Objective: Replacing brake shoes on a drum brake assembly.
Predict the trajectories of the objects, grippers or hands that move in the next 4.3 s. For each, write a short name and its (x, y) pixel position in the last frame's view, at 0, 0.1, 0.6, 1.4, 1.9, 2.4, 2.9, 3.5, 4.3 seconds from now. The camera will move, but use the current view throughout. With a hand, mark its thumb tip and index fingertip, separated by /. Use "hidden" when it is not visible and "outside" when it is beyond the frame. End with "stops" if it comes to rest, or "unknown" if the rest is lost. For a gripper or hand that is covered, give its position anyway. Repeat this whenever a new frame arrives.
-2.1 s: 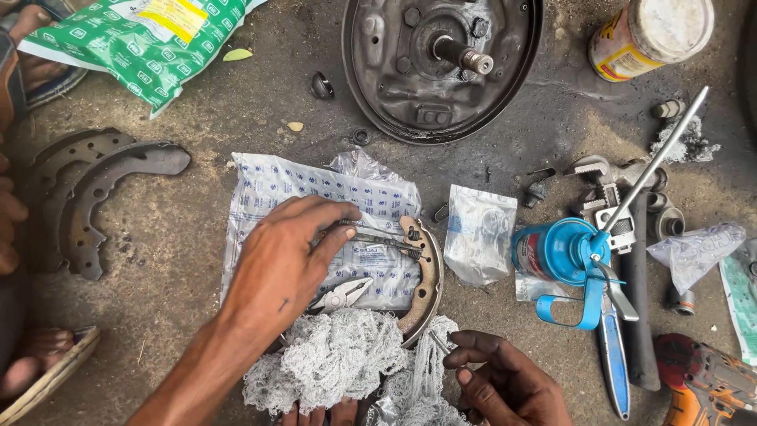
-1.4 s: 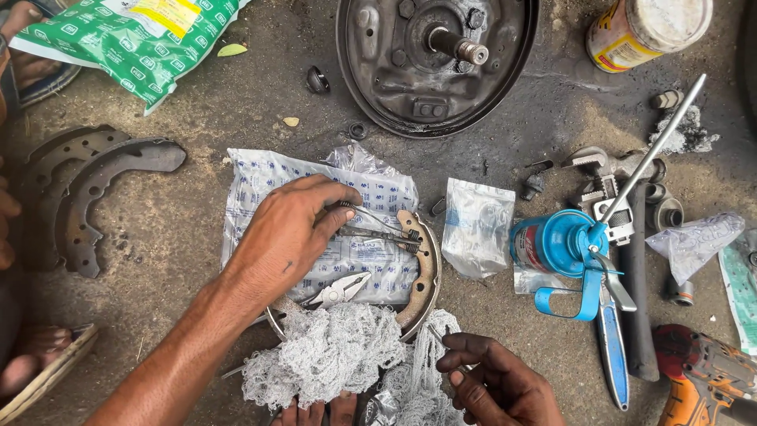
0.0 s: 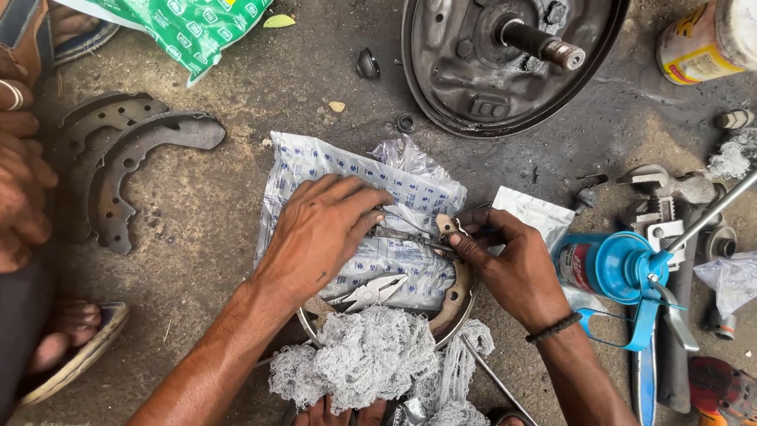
new tan brake shoe: (310, 314) (309, 311) (326, 226) (340, 226) (288, 328) (291, 326) (297, 337) (338, 239) (345, 237)
new tan brake shoe: (461, 284) (456, 284) (439, 327) (421, 338) (446, 267) (427, 343) (461, 259) (492, 284) (470, 368)
dark adjuster strut with return spring: (408, 234) (406, 233) (373, 221) (367, 225) (352, 231) (380, 231) (398, 238) (416, 249) (413, 252)
small clear plastic pouch: (535, 217) (535, 209) (522, 225) (522, 225) (522, 225) (522, 225) (522, 225) (554, 199) (551, 198)
left hand: (377, 223)/(382, 202) (377, 220)/(379, 196) (344, 224)/(346, 185) (325, 228)/(339, 201) (326, 233)/(344, 210) (328, 232)/(343, 209) (357, 274)/(349, 208) (351, 265)/(343, 210) (365, 241)/(357, 210)
right hand: (453, 244)/(459, 225) (451, 240)/(465, 207) (390, 221)/(392, 209) (380, 234)/(381, 226) (364, 240)/(364, 230) (378, 240)/(377, 227) (444, 273)/(480, 234) (461, 281)/(494, 228) (425, 265)/(446, 227)

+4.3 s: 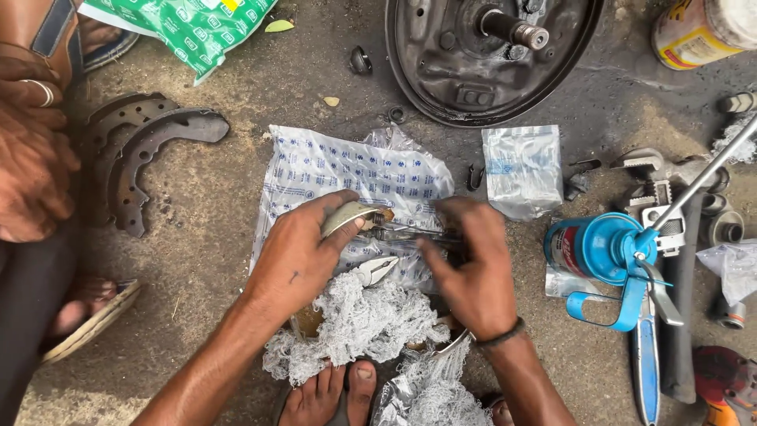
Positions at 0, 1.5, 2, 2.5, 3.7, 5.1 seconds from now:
new tan brake shoe: (341, 220) (385, 224) (403, 211) (400, 224) (379, 221) (341, 231)
new tan brake shoe: (450, 331) (434, 349) (421, 384) (449, 368) (452, 351) (471, 268)
dark adjuster strut with return spring: (405, 232) (417, 238) (423, 244) (434, 249) (412, 241) (417, 214)
left hand: (358, 222)/(352, 195) (372, 236)/(365, 194) (393, 230)/(388, 186) (396, 249)/(390, 191) (379, 240)/(377, 210) (348, 221)/(351, 212)
right hand: (417, 245)/(436, 208) (395, 257)/(417, 240) (405, 247)/(421, 262) (406, 258)/(425, 257) (397, 256)/(415, 235) (483, 232)/(488, 203)

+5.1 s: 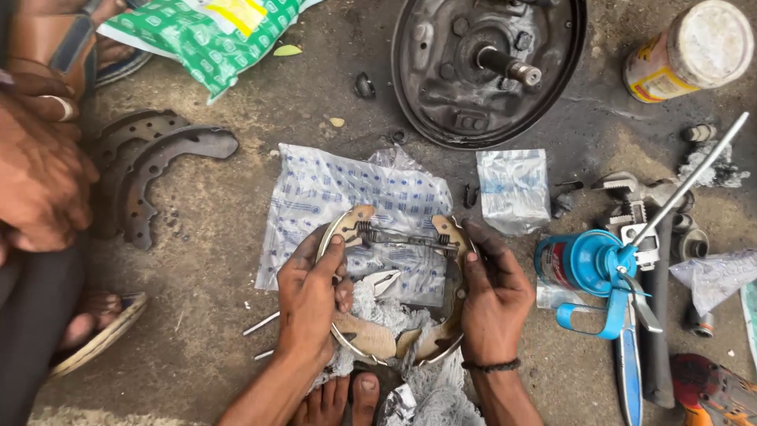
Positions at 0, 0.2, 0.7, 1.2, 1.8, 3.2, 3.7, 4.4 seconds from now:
new tan brake shoe: (331, 254) (325, 245) (329, 243) (318, 264) stops
new tan brake shoe: (457, 290) (449, 273) (457, 267) (472, 269) (486, 272) (475, 266) stops
dark adjuster strut with return spring: (406, 238) (397, 224) (406, 226) (412, 230) stops
white cotton waste rag: (408, 355) (408, 355) (408, 355) (431, 387) (376, 378) (416, 401) (438, 390) (452, 395)
left hand: (341, 245)/(342, 236) (335, 232)/(336, 219) (345, 249)/(317, 210) (422, 366)/(431, 308) outside (344, 397)/(336, 380) (391, 367)/(370, 363) (437, 362)/(427, 332)
right hand: (470, 256)/(473, 229) (457, 231)/(457, 206) (468, 235)/(469, 213) (461, 317)/(478, 309) (485, 294)/(502, 274) (466, 410)/(462, 363) (508, 319)/(508, 304) (511, 359)/(505, 360)

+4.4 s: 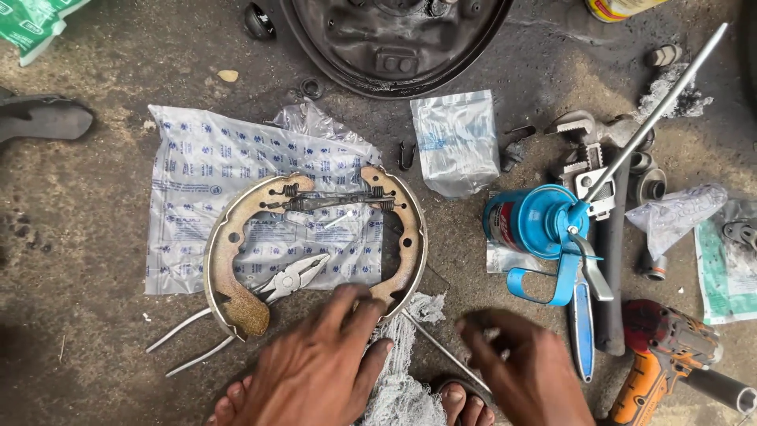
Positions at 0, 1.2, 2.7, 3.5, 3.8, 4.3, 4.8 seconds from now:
new tan brake shoe: (222, 246) (222, 246) (227, 248) (239, 250) (238, 250) (238, 246) (248, 241)
white cotton waste rag: (400, 379) (362, 389) stops
small dark brake spring: hidden (383, 354) (328, 313) (323, 307) (322, 316) (321, 288) (284, 297)
left hand: (382, 345)/(371, 310) (352, 380)/(356, 346) (234, 343)/(190, 224) (262, 343)/(216, 232) (263, 346)/(218, 235) (278, 340)/(219, 229) (292, 338)/(229, 234)
right hand: (466, 328)/(461, 327) (419, 362)/(420, 353) (353, 319)/(339, 296) (339, 321)/(322, 292) (339, 325)/(323, 305) (350, 302)/(327, 275) (321, 311)/(289, 289)

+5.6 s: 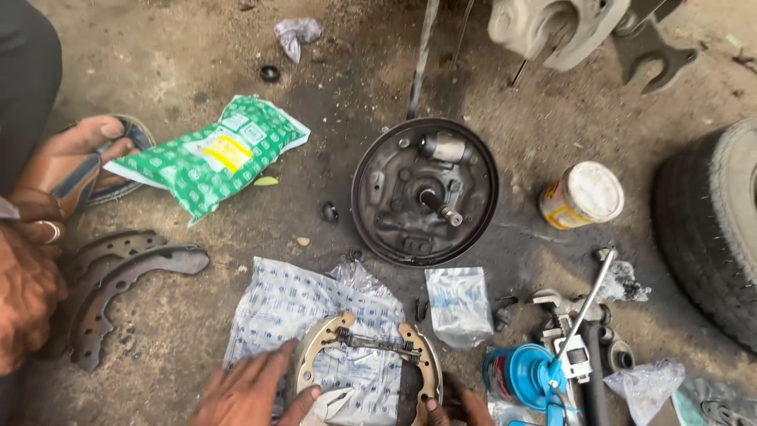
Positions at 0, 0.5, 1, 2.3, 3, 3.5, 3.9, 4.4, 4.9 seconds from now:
new tan brake shoe: (307, 361) (280, 348) (222, 305) (256, 259) stops
new tan brake shoe: (429, 373) (413, 370) (352, 330) stops
dark adjuster strut with return spring: (376, 344) (360, 319) (300, 276) (296, 293) (296, 293) (296, 293) (296, 293) hidden hidden
round black brake backing plate: (425, 193) (425, 193) (425, 193) (425, 193) (442, 203) (436, 201) (393, 193) (407, 191) (407, 193)
silver hold-down pin: hidden hidden hidden (549, 130) (492, 161) (478, 172) (465, 181) (457, 201) (449, 221)
left hand: (314, 384)/(284, 329) (281, 367)/(266, 325) (224, 318)/(219, 296) (414, 113)/(407, 89) (495, 150)/(484, 145) (538, 211)/(506, 172) (472, 131)/(423, 134) (505, 164)/(454, 150) (508, 166)/(461, 150)
right hand: (434, 398)/(451, 374) (419, 386)/(428, 354) (384, 341)/(379, 320) (545, 138)/(547, 121) (508, 167)/(508, 160) (520, 181)/(513, 183) (478, 172)/(478, 171) (475, 186)/(478, 187) (473, 180)/(463, 188)

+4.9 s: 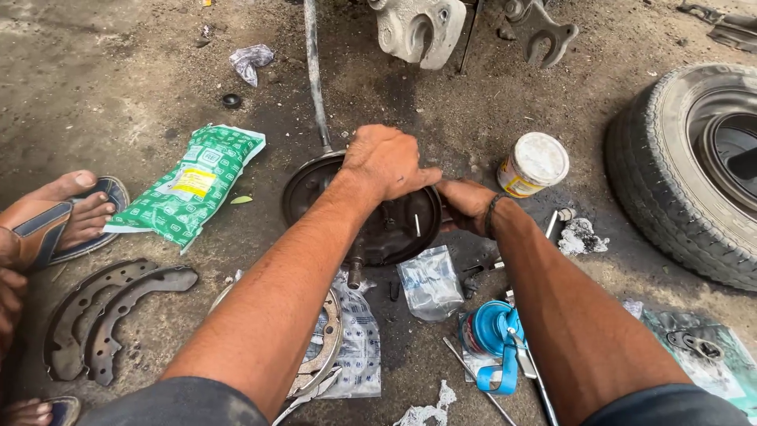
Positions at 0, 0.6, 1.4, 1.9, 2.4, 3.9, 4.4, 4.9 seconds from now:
new tan brake shoe: (332, 337) (332, 337) (317, 319) (308, 306) (319, 332) stops
dark adjuster strut with return spring: hidden hidden hidden (298, 317) hidden hidden (269, 303) (269, 303)
round black brake backing plate: (364, 209) (362, 211) (354, 212) (352, 220) (351, 223) (366, 199) (378, 193) (363, 188)
left hand: (438, 175)/(399, 166) (432, 164)/(389, 160) (427, 167)/(376, 164) (422, 174)/(377, 169) (421, 169)/(386, 150) (445, 159)/(418, 153) (446, 144)/(459, 121) (327, 172)/(332, 171)
right hand: (422, 188)/(418, 195) (478, 155)/(468, 177) (288, 357)/(286, 329) (299, 355)/(299, 335) (283, 345)/(285, 321) (429, 256)/(426, 259) (448, 202)/(445, 197) (398, 193)/(399, 194)

